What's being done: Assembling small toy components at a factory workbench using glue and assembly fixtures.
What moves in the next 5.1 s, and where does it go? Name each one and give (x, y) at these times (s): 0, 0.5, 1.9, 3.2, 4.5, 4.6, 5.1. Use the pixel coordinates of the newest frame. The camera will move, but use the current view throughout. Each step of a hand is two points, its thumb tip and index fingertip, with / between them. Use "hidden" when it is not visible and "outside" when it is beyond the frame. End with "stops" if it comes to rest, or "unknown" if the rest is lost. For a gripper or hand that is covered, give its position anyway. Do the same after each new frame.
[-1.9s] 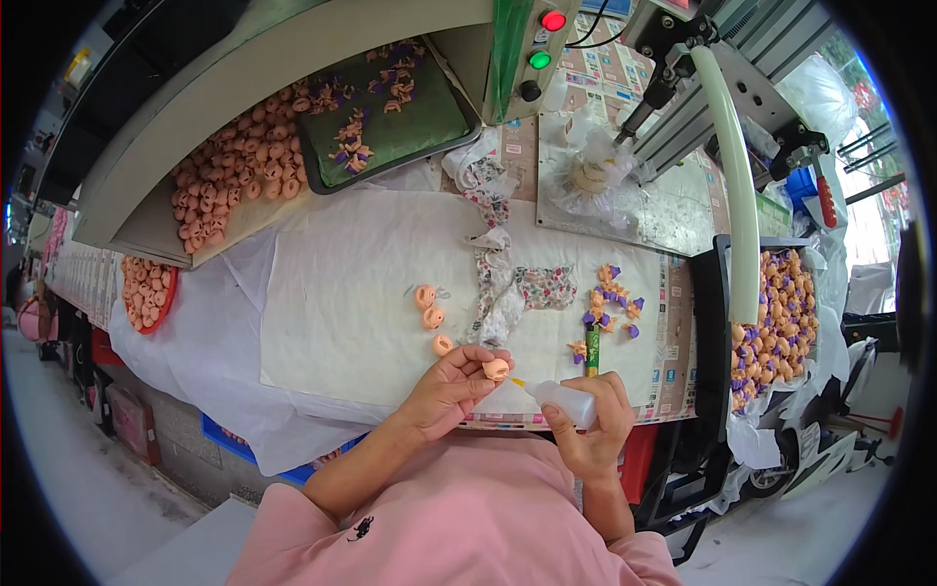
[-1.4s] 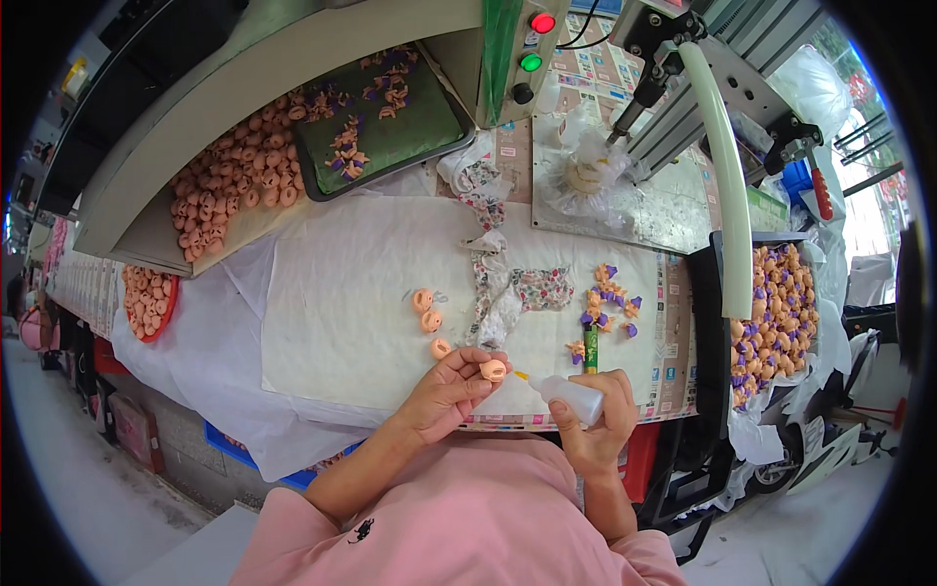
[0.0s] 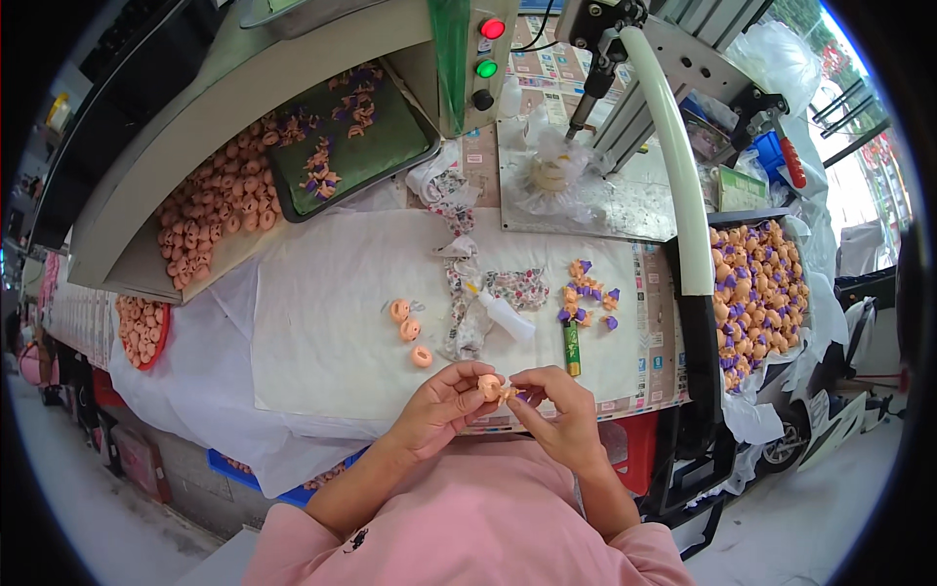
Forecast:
white glue bottle with yellow nozzle: (507, 316) (507, 316) (507, 316) (507, 316) (504, 315) (506, 314) (546, 347)
peach doll head: (489, 387) (490, 403) (494, 393) (587, 185) hidden hidden hidden
peach doll head: (410, 330) (410, 330) (410, 330) (410, 330) (410, 330) (410, 328) (391, 310)
purple and peach doll body: (515, 394) (507, 404) (506, 383) (578, 179) hidden hidden hidden
left hand: (480, 391)/(489, 369) (489, 410)/(493, 389) (485, 396)/(492, 369) (590, 196)/(579, 169) (424, 380)/(412, 329) (414, 370)/(419, 336) (394, 345)/(396, 325)
right hand: (516, 400)/(515, 381) (511, 407)/(506, 393) (605, 222)/(594, 202) (694, 361)/(696, 344) (523, 362)/(535, 332) (515, 364)/(529, 331) (542, 403)/(564, 375)

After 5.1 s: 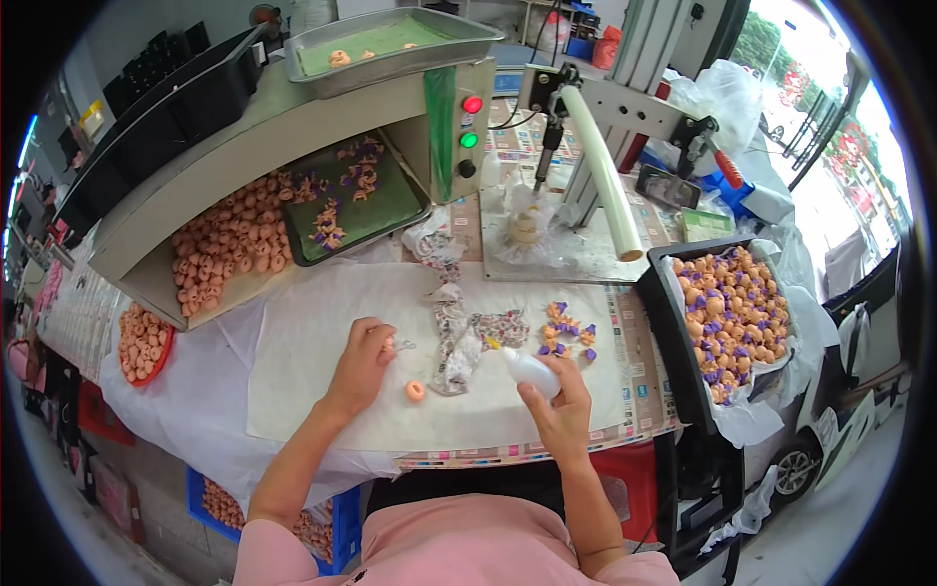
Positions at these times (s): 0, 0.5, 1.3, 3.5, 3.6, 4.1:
white glue bottle with yellow nozzle: (530, 372) (567, 415) (540, 432) (540, 439) stops
peach doll head: (387, 347) (436, 421) (478, 424) stops
left hand: (390, 348)/(393, 328) (447, 414)/(463, 395) (471, 425)/(476, 409) stops
right hand: (523, 386)/(540, 359) (560, 426)/(576, 399) (516, 433)/(539, 415) stops

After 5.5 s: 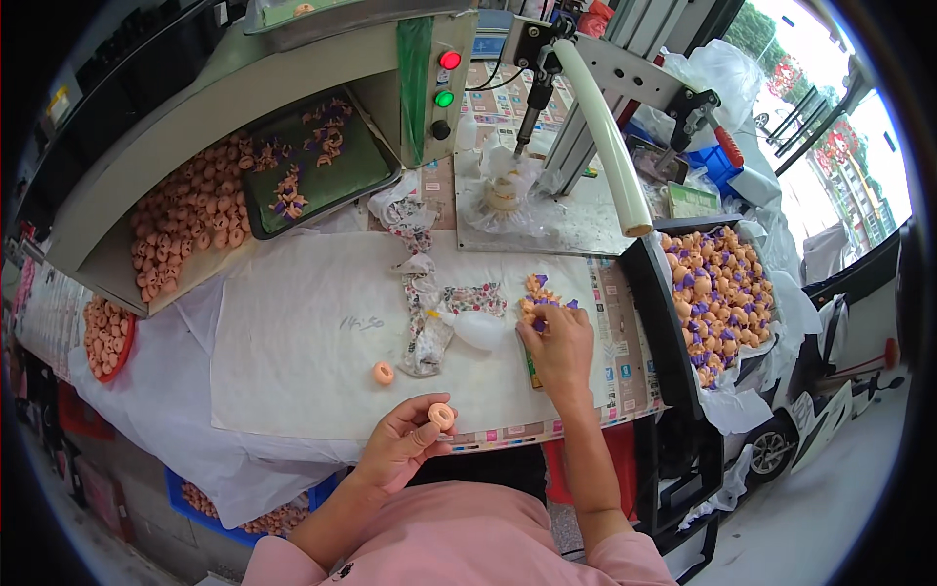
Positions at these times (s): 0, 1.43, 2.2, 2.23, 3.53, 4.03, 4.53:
white press lever: (606, 129) (606, 129) outside outside (599, 122) stops
peach doll head: (441, 416) (449, 429) (438, 436) (435, 435) (457, 279) (530, 195) (529, 193)
purple and peach doll body: (539, 324) (459, 424) (441, 424) (438, 425) (443, 267) (520, 186) (532, 183)
left hand: (431, 425)/(441, 397) (451, 437)/(452, 418) (429, 441)/(440, 417) (428, 444)/(440, 421) (457, 281)/(455, 267) (532, 197)/(521, 186) (513, 211)/(499, 181)
right hand: (532, 323)/(536, 312) (471, 426)/(468, 414) outside outside (695, 333)/(698, 318) (593, 419)/(587, 405) (657, 123)/(676, 85)

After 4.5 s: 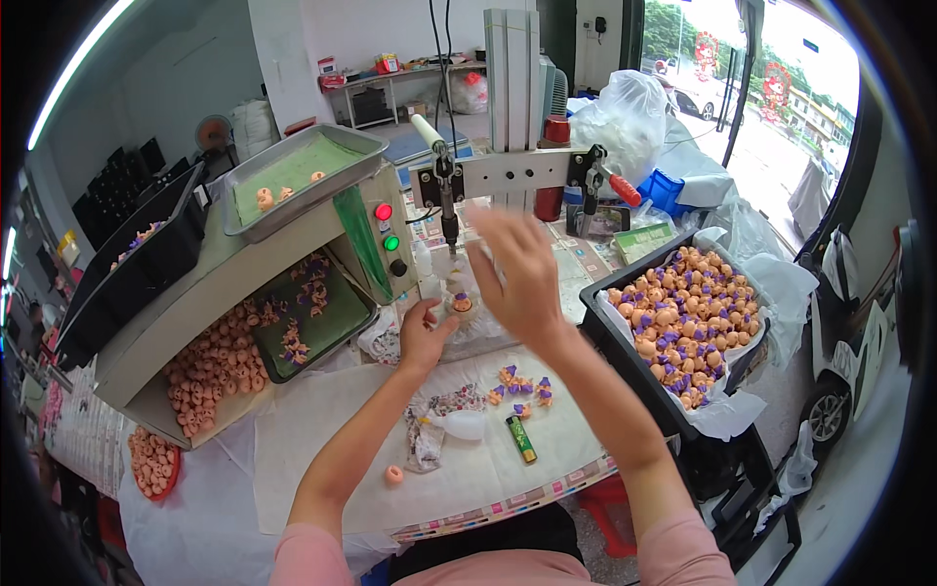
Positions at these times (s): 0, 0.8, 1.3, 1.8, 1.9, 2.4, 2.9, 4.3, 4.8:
white glue bottle with yellow nozzle: (461, 425) (461, 425) (463, 422) (500, 452) (507, 463) (504, 481) (501, 481) (510, 487) (465, 438)
peach doll head: hidden (378, 463) (407, 480) (409, 477) (410, 475) (416, 473) (420, 473) stops
left hand: (452, 323)/(436, 303) (367, 462)/(381, 444) (401, 486)/(410, 465) (405, 482)/(410, 465) (405, 481)/(410, 464) (408, 479)/(417, 463) (413, 480)/(419, 463) (419, 486)/(416, 467) (420, 487)/(418, 469)
right hand: (476, 246)/(478, 211) (464, 345)/(474, 303) (444, 435)/(446, 411) (447, 470)/(462, 445) (450, 478)/(465, 456) (440, 490)/(463, 467) (438, 490)/(458, 465) (448, 491)/(465, 471) (441, 441)/(450, 429)

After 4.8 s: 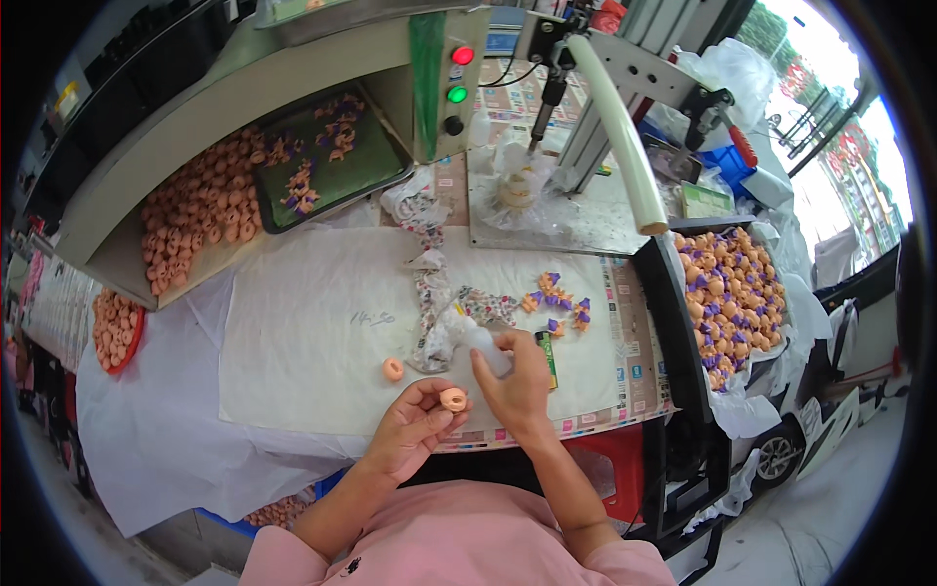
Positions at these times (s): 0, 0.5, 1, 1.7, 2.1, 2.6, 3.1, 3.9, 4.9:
white press lever: (619, 127) (619, 127) (619, 127) (619, 127) (619, 127) outside outside outside outside
peach doll head: hidden hidden hidden hidden hidden (542, 173) (555, 191) hidden hidden
peach doll head: (452, 398) (457, 399) (468, 398) (462, 408) (449, 396) (455, 411) (462, 414) (507, 237) (549, 190)
purple and peach doll body: hidden hidden hidden hidden hidden (544, 163) (552, 185) hidden hidden
purple and peach doll body: hidden (555, 324) (499, 390) (480, 400) (463, 387) (466, 402) (469, 402) (500, 217) (550, 181)
left hand: (447, 414)/(447, 387) (452, 415)/(452, 386) (460, 410)/(466, 383) (459, 413)/(461, 396) (441, 403)/(446, 382) (445, 419)/(452, 399) (450, 419)/(456, 395) (507, 237)/(507, 230) (547, 200)/(541, 185)
right hand: (482, 354)/(500, 342) (560, 331)/(556, 320) (501, 392)/(504, 383) (485, 404)/(488, 397) (516, 321)/(502, 311) outside (545, 213)/(532, 196) (683, 338)/(690, 327) (620, 7)/outside

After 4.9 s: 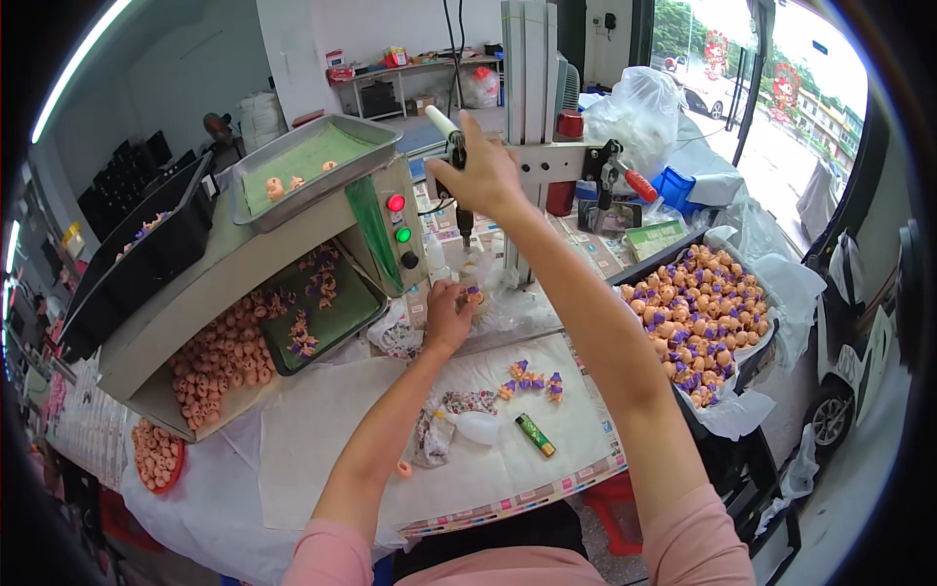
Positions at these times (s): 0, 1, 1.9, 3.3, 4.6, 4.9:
white glue bottle with yellow nozzle: (476, 426) (466, 427) (498, 474) (496, 479) (443, 436) (443, 436)
white press lever: (442, 123) (481, 237) stops
peach doll head: (404, 469) (397, 464) (445, 470) hidden (428, 484) (438, 483)
left hand: (474, 305)/(466, 296) (386, 461)/(385, 447) (403, 469)/(414, 453) unknown
right hand: (442, 152)/(463, 103) (458, 436)/(459, 411) (441, 484)/(456, 458) (451, 482)/(463, 461) (467, 409)/(467, 396) (486, 390)/(478, 383)

